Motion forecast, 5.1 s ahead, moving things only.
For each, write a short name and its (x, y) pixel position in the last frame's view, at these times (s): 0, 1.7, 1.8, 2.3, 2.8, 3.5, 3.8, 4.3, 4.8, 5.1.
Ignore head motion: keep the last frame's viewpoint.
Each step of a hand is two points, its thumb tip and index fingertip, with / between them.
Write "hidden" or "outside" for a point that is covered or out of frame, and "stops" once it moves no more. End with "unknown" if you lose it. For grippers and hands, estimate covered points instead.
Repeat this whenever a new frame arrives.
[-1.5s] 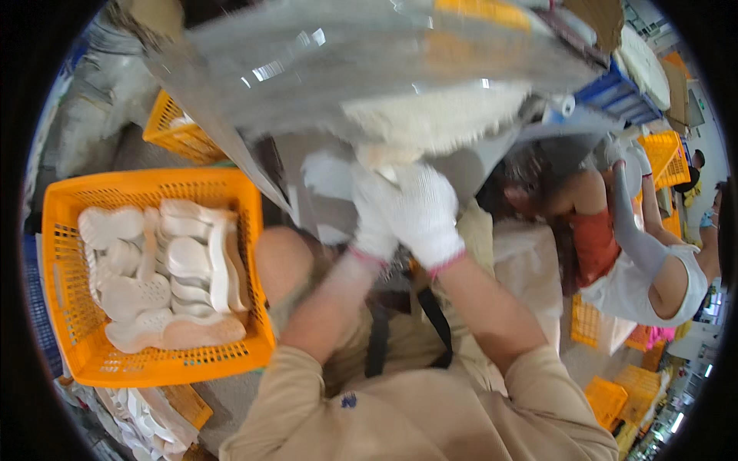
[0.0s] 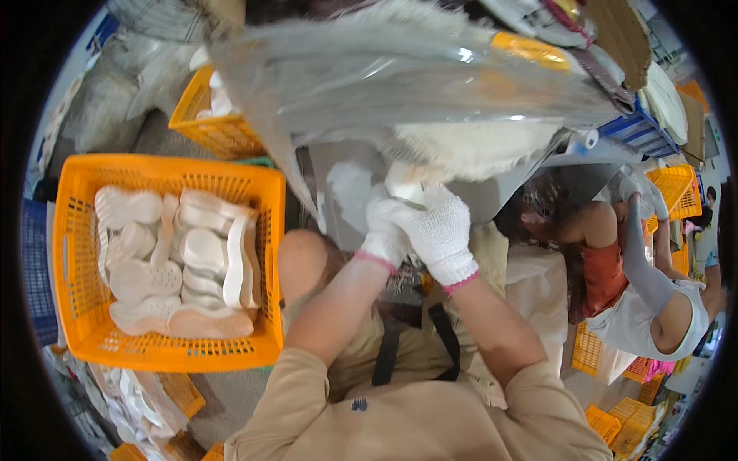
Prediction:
white shoe sole: (235, 263) (234, 257) (234, 257) (342, 336) (525, 226) (487, 223) (520, 173) (479, 218) (445, 232) (424, 212)
left hand: (372, 179)/(397, 171) (246, 262)/(234, 259) (243, 266)/(234, 263) (348, 317)/(364, 303) (476, 181)/(478, 175) (460, 202)/(455, 194) (471, 148)/(472, 151) (448, 205)/(439, 197) (400, 172)/(446, 176) (394, 170)/(418, 172)
right hand: (385, 215)/(413, 196) (531, 314)/(536, 301) (523, 307)/(528, 293) (443, 308)/(435, 272) (515, 276)/(529, 251) (479, 169)/(484, 161) (500, 196)/(525, 168) (480, 150)/(485, 148) (444, 255)/(441, 235) (419, 232)/(430, 223)

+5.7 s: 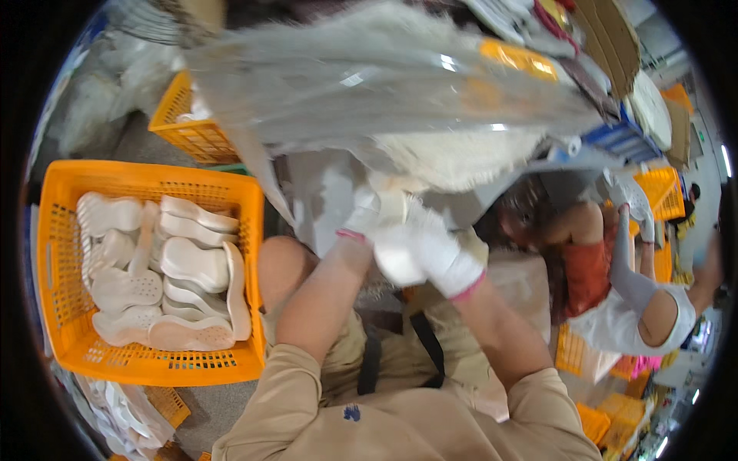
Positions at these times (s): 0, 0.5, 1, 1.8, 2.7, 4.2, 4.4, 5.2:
white shoe sole: (395, 230) (391, 204) (394, 224) (428, 241) hidden hidden hidden hidden
white shoe sole: (194, 263) (194, 263) (194, 263) (194, 263) (193, 229) (366, 326) (432, 299) (405, 200)
left hand: (379, 157)/(406, 171) (357, 172)/(389, 172) (363, 183)/(394, 184) (383, 176)/(407, 175) (238, 238)/(222, 230) (230, 286)/(222, 269) (421, 278)/(416, 276) (382, 203)/(358, 188)
right hand: (377, 239)/(376, 219) (378, 237)/(401, 209) (375, 241)/(395, 207) (444, 277)/(441, 256) (477, 297)/(479, 279) (423, 309)/(403, 254) (479, 262)/(476, 236) (469, 167)/(469, 166)

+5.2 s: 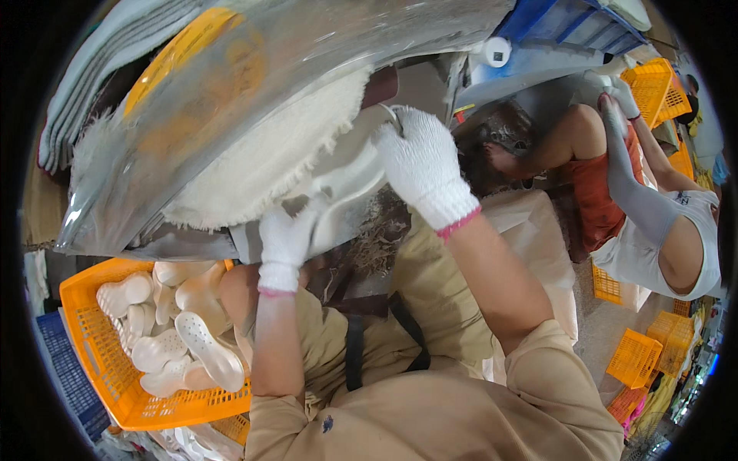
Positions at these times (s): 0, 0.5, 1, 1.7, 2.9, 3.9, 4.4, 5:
white shoe sole: (344, 184) (391, 133) (395, 179) (321, 216) (317, 210) (318, 197) (349, 236) (356, 231)
left hand: (321, 197)/(299, 187) (365, 122)/(379, 125) (376, 146)/(375, 137) (308, 174)/(339, 166) (282, 174)/(322, 157) (287, 166)/(310, 160) (296, 177)/(316, 163) (300, 194)/(317, 193)
right hand: (382, 130)/(390, 127) (398, 159)/(418, 125) (377, 189)/(394, 146) (313, 240)/(328, 231) (305, 245)/(319, 211) (325, 244)/(332, 233) (382, 282)/(380, 249) (394, 272)/(393, 240)

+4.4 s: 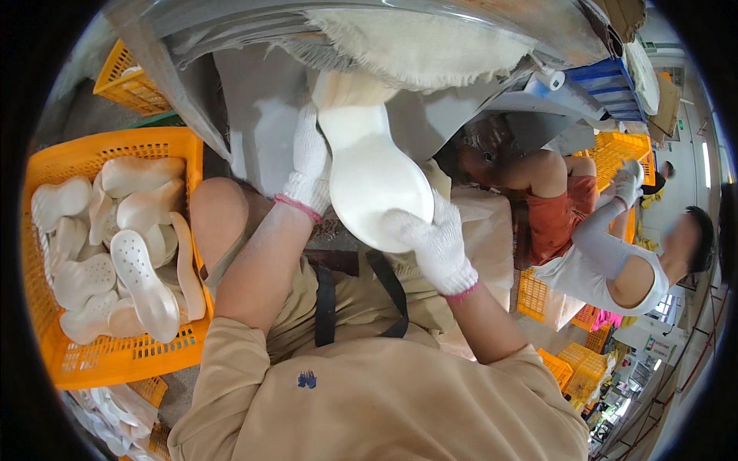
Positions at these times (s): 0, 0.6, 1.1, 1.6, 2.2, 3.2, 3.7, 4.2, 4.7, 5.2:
white shoe sole: (145, 285) (145, 285) (120, 278) (463, 163) (388, 156) (417, 123) (343, 146) (351, 162) (355, 162) (340, 130)
left hand: (319, 102)/(343, 96) (321, 119)/(332, 125) (95, 260)/(95, 246) (419, 107)/(423, 102) (377, 137)/(367, 121) (397, 112)/(413, 117) (320, 103)/(351, 114) (337, 102)/(373, 115) (338, 106)/(377, 110) (302, 108)/(330, 103)
right hand: (395, 227)/(394, 195) (396, 223)/(396, 193) (456, 260)/(469, 232) (475, 200)/(487, 169) (419, 95)/(423, 92) (418, 191)/(412, 166) (339, 166)/(353, 156) (332, 200)/(335, 158) (354, 203)/(365, 169) (318, 139)/(350, 123)

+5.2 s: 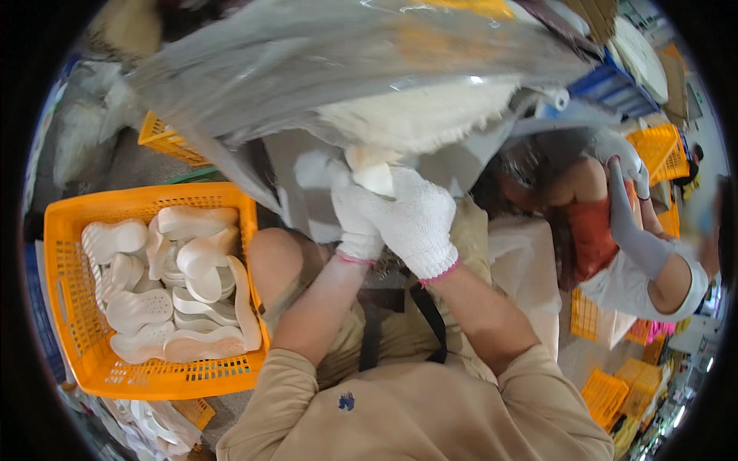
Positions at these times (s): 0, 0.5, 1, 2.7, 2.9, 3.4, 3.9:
white shoe sole: (375, 180) (387, 216) (407, 232) hidden hidden hidden hidden
white shoe sole: (205, 263) (205, 263) (205, 263) (155, 331) (273, 329) (471, 215) (391, 206)
left hand: (340, 161)/(364, 154) (364, 168)/(385, 166) (357, 170)/(383, 167) (175, 327)/(165, 317) (351, 368)/(359, 346) (435, 171)/(438, 163) (380, 191)/(375, 181)
right hand: (355, 191)/(382, 173) (386, 270)/(388, 230) (417, 301)/(424, 280) (440, 286)/(437, 270) (342, 337)/(324, 298) (486, 270)/(498, 243) (437, 131)/(436, 129)

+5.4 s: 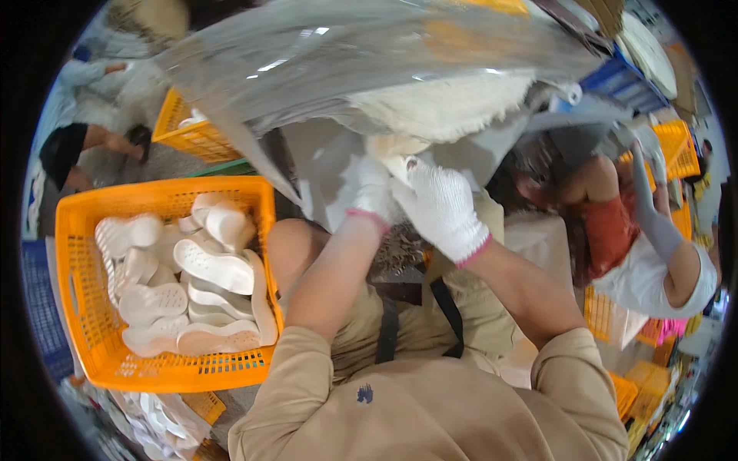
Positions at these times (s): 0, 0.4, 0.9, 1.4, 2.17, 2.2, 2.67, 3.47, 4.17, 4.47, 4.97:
white shoe sole: (399, 171) (406, 166) (399, 189) (411, 193) (416, 219) (412, 225) (406, 194) (528, 237) hidden hidden hidden
white shoe sole: (214, 266) (214, 266) (214, 266) (214, 266) (214, 266) (214, 266) (214, 266) (214, 266) (190, 311) (418, 233) (477, 153)
left hand: (365, 140)/(401, 145) (379, 156)/(391, 145) (386, 141)/(417, 149) (380, 144)/(416, 141) (366, 158)/(395, 153) (368, 159)/(393, 155) (372, 140)/(393, 139) (418, 206)/(416, 196) (152, 311)/(155, 298) (349, 247)/(360, 239) (434, 126)/(431, 121)
right hand: (394, 192)/(410, 188) (393, 181)/(401, 183) (379, 225)/(385, 176) (404, 222)/(419, 194) (379, 206)/(392, 176) (381, 215)/(394, 182) (417, 235)/(426, 227) (519, 299)/(526, 286) (430, 301)/(427, 270) (475, 260)/(467, 232) (494, 177)/(495, 157)

